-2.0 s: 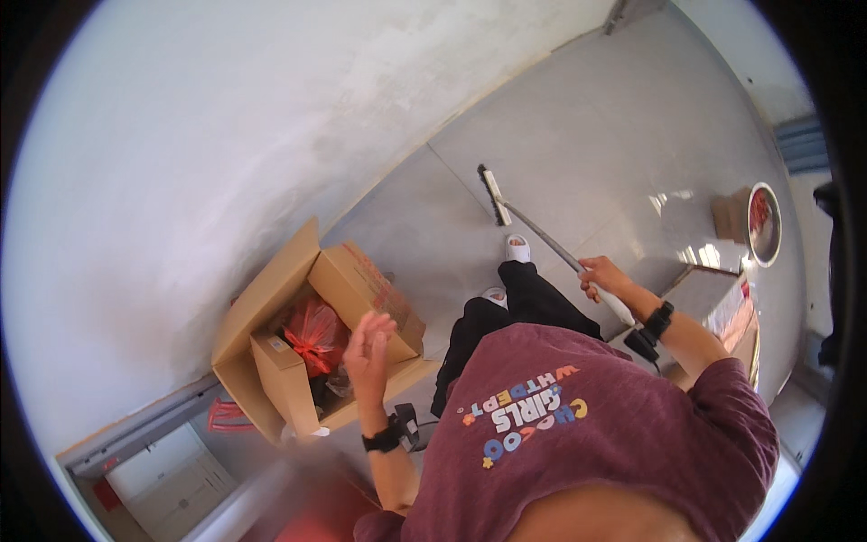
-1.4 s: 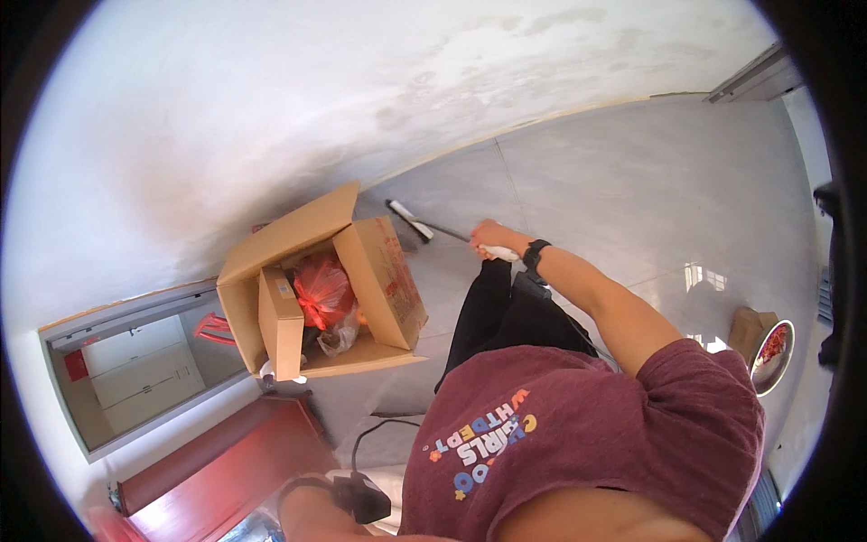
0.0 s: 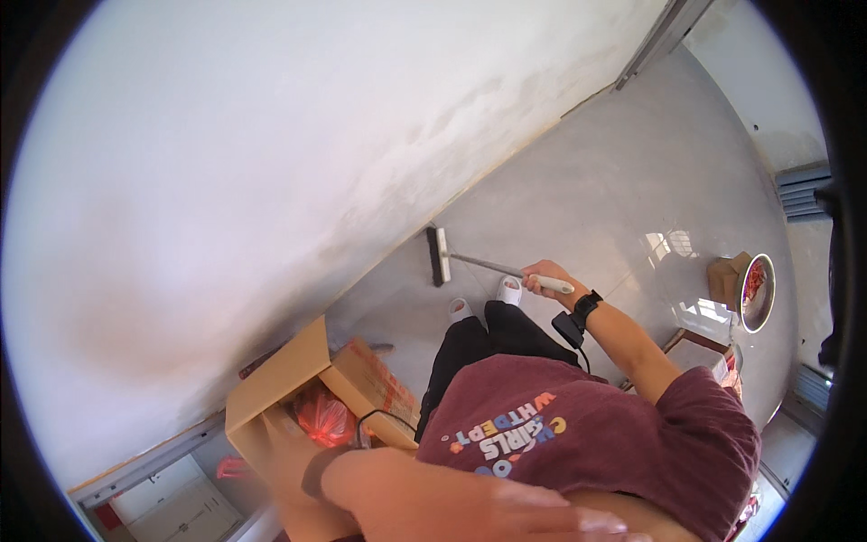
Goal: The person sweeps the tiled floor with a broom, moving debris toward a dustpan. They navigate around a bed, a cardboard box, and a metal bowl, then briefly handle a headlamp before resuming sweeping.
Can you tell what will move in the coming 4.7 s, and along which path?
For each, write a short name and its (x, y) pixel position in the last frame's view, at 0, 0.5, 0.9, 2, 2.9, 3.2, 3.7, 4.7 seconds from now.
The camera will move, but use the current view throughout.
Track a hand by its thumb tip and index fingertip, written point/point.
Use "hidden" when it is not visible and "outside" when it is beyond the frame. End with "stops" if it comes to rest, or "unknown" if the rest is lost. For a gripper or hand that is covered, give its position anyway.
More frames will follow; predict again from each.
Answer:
broom with gray pole and white grip: (485, 264) (584, 227) (591, 232) (602, 282) (532, 373) (627, 283) (589, 344) (609, 355)
left hand: outside outside/(533, 541) (428, 191)/(469, 150) (600, 193)/(607, 181) (620, 201)/(631, 204) (617, 174)/(626, 174) (620, 180)/(629, 182) (618, 206)/(628, 208)
right hand: (530, 268)/(532, 276) (620, 252)/(620, 258) (588, 276)/(589, 273) (560, 344)/(550, 354) (523, 338)/(519, 340) (614, 243)/(610, 246) (552, 341)/(547, 344) (561, 384)/(562, 371)

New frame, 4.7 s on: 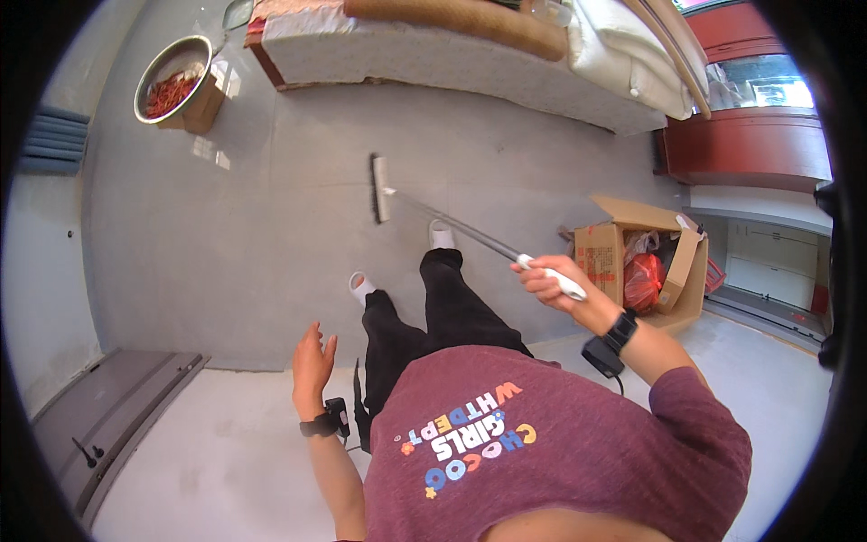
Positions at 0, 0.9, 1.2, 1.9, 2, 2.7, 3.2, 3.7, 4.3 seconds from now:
broom with gray pole and white grip: (455, 225) (436, 175) (466, 151) (471, 130) (442, 145) (510, 128) (348, 138) (319, 161) (283, 125)
left hand: (333, 339)/(317, 324) (418, 312)/(397, 303) (397, 293)/(376, 282) (403, 374)/(383, 369) (409, 366)/(389, 361) (388, 330)/(369, 325) (413, 395)/(396, 395) (373, 373)/(358, 372) (377, 354)/(363, 358)
right hand: (532, 260)/(519, 266) (442, 221)/(449, 218) (526, 176)/(535, 178) (449, 160)/(448, 161) (434, 191)/(433, 191) (521, 153)/(526, 153) (347, 175)/(347, 173) (398, 180)/(403, 180) (305, 150)/(308, 148)

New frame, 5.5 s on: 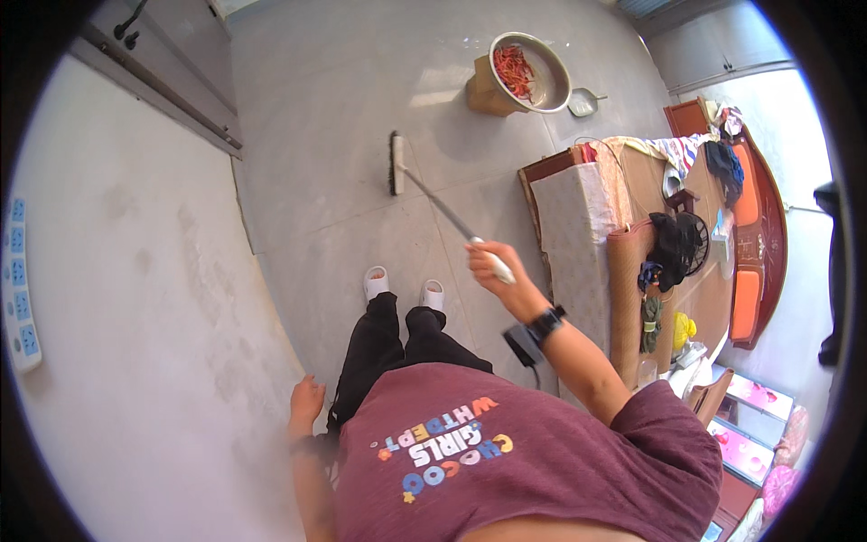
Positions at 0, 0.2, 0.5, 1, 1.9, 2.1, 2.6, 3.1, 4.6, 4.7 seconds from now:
broom with gray pole and white grip: (439, 205) (484, 244) (475, 283) (450, 209) (485, 177) (466, 177) (435, 229) (356, 386) (388, 344) (389, 338)
left hand: (323, 385)/(312, 375) (324, 370)/(314, 359) (313, 376)/(304, 365) (320, 371)/(312, 363) (429, 384)/(416, 385) (456, 404)/(446, 408) (448, 405)/(438, 407) (504, 415)/(497, 419) (488, 409)/(478, 411) (484, 409)/(474, 411)
right hand: (485, 247)/(477, 251) (514, 296)/(517, 300) (478, 294)/(487, 298) (488, 212)/(494, 219) (507, 161)/(501, 169) (490, 150)/(476, 150) (456, 214)/(471, 214) (379, 368)/(380, 364) (412, 332)/(406, 336) (418, 334)/(412, 338)

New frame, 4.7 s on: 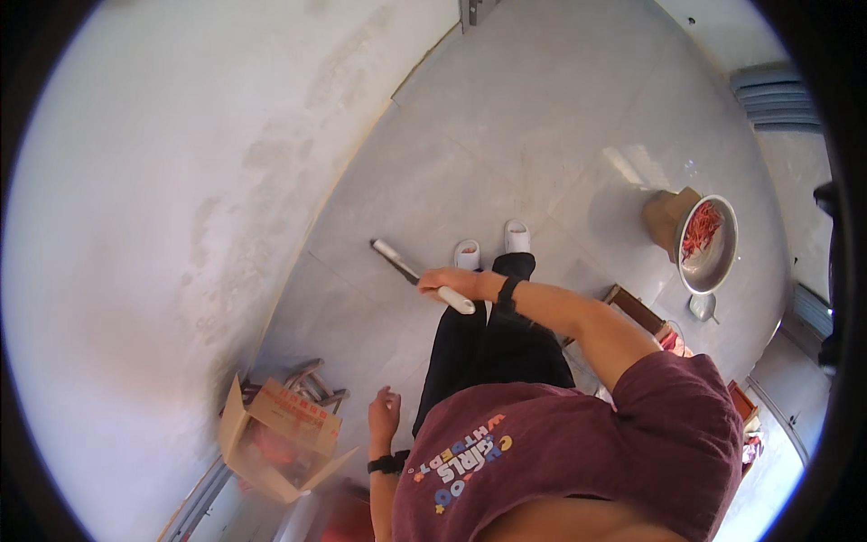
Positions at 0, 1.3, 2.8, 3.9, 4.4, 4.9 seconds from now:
broom with gray pole and white grip: (410, 274) (550, 217) (540, 141) (606, 44) (638, 70) (684, 54)
left hand: (397, 397)/(389, 389) (441, 319)/(430, 303) (420, 280)/(409, 270) (463, 215)/(449, 207) (502, 176)/(489, 168) (496, 140)/(483, 133)
right hand: (432, 298)/(424, 295) (552, 265)/(548, 260) (541, 185)/(548, 183) (617, 76)/(624, 81) (659, 92)/(661, 96) (681, 63)/(685, 71)

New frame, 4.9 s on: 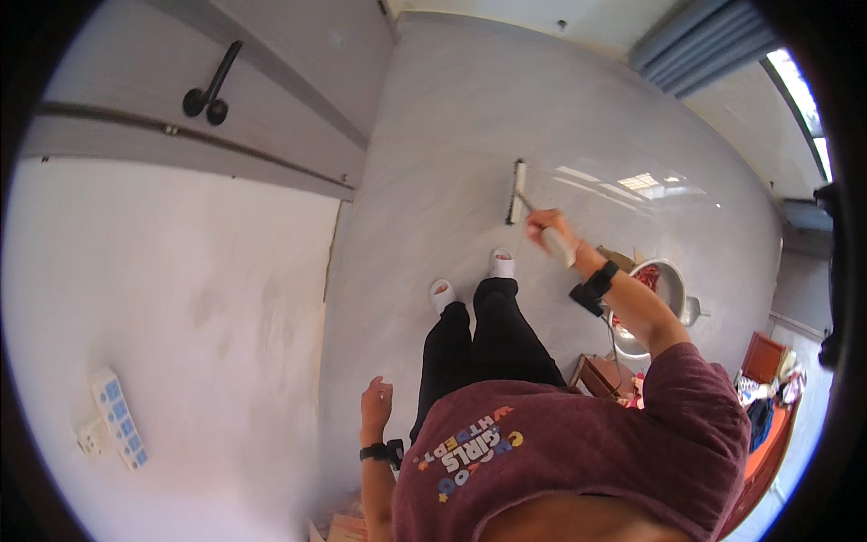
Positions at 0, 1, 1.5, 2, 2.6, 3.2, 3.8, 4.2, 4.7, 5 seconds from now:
broom with gray pole and white grip: (528, 206) (633, 167) (675, 155) (632, 225) (702, 148) (665, 165) (696, 126) (683, 124) (680, 90) (698, 81)
left hand: (389, 386)/(380, 378) (442, 263)/(434, 251) (439, 176)/(436, 167) (476, 78)/(476, 73) (492, 48)/(490, 45) (534, 20)/(534, 19) (496, 13)/(497, 13) (533, 25)/(534, 25) outside (502, 14)/(502, 13)
right hand: (524, 231)/(533, 231) (631, 187)/(636, 193) (686, 177)/(682, 192) (652, 230)/(639, 235) (717, 159)/(707, 163) (688, 183)/(677, 184) (712, 147)/(703, 146) (704, 146)/(693, 146) (704, 103)/(695, 103) (714, 96)/(705, 98)

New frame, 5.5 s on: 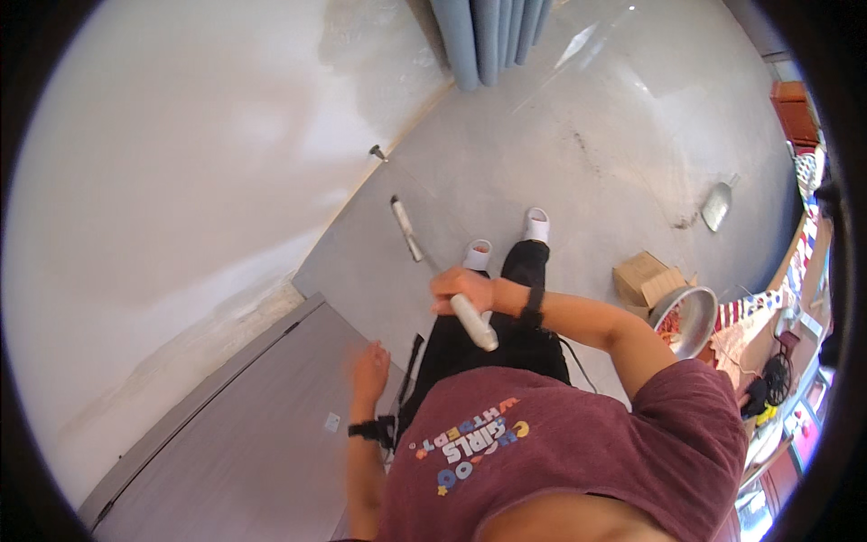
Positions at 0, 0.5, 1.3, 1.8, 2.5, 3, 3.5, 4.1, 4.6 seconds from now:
broom with gray pole and white grip: (429, 260) (473, 207) (419, 246) (382, 223) (578, 132) (563, 103) (582, 78) (653, 60) (696, 42)
left hand: (385, 354)/(377, 343) (416, 390)/(409, 383) (474, 344)/(461, 308) (465, 219)/(464, 220) (642, 234)/(638, 233) (656, 173)/(650, 173) (667, 151)/(661, 149) (720, 114)/(712, 111) (745, 150)/(734, 132)
right hand: (436, 312)/(454, 299) (509, 234)/(517, 230) (430, 301)/(443, 285) (415, 240)/(414, 236) (560, 184)/(569, 184) (549, 138)/(554, 135) (563, 119)/(565, 121) (629, 84)/(636, 85) (661, 94)/(642, 95)

